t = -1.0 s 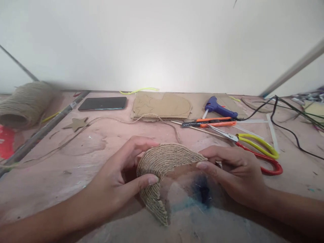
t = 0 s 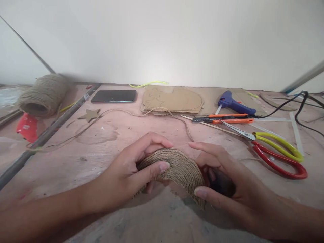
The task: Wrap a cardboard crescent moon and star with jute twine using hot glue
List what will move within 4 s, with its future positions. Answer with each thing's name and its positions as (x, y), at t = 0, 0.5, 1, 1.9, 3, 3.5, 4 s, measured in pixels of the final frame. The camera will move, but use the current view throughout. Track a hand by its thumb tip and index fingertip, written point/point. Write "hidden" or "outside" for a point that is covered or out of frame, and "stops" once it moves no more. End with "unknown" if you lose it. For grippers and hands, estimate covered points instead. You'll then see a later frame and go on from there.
twine-covered cardboard crescent moon: (174, 166) (177, 161) (185, 179) (187, 176) (187, 170) (167, 202) outside
left hand: (171, 160)/(172, 150) (175, 175)/(177, 155) (181, 193)/(187, 157) (174, 187)/(186, 153) (160, 159)/(170, 143) (166, 154)/(158, 165) (190, 197)/(186, 202)
right hand: (197, 187)/(187, 154) (204, 177)/(198, 156) (196, 184)/(196, 197) (199, 181)/(198, 191) (196, 173)/(185, 178) (205, 194)/(178, 196) (196, 201)/(212, 216)

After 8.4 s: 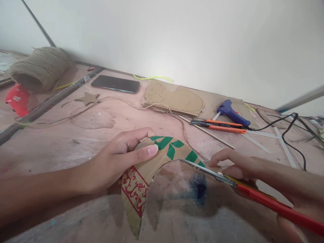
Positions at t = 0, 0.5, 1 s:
right hand: (239, 209)/(221, 175) (236, 203)/(210, 174) (234, 217)/(216, 189)

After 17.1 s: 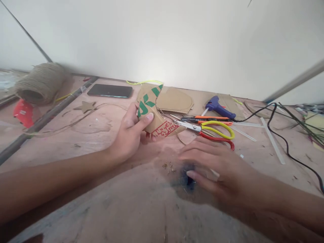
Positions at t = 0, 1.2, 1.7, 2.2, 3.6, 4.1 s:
twine-covered cardboard crescent moon: (150, 118) (154, 125) (155, 122) (174, 162) (149, 125) (153, 135)
scissors with red and yellow handles: (206, 131) (206, 131) (206, 131) (206, 131) (203, 133) (226, 131)
left hand: (158, 114)/(150, 112) (162, 118)/(155, 115) (162, 118)/(155, 115) (166, 148)/(170, 152) (172, 135)/(166, 139) (166, 138)/(168, 146)

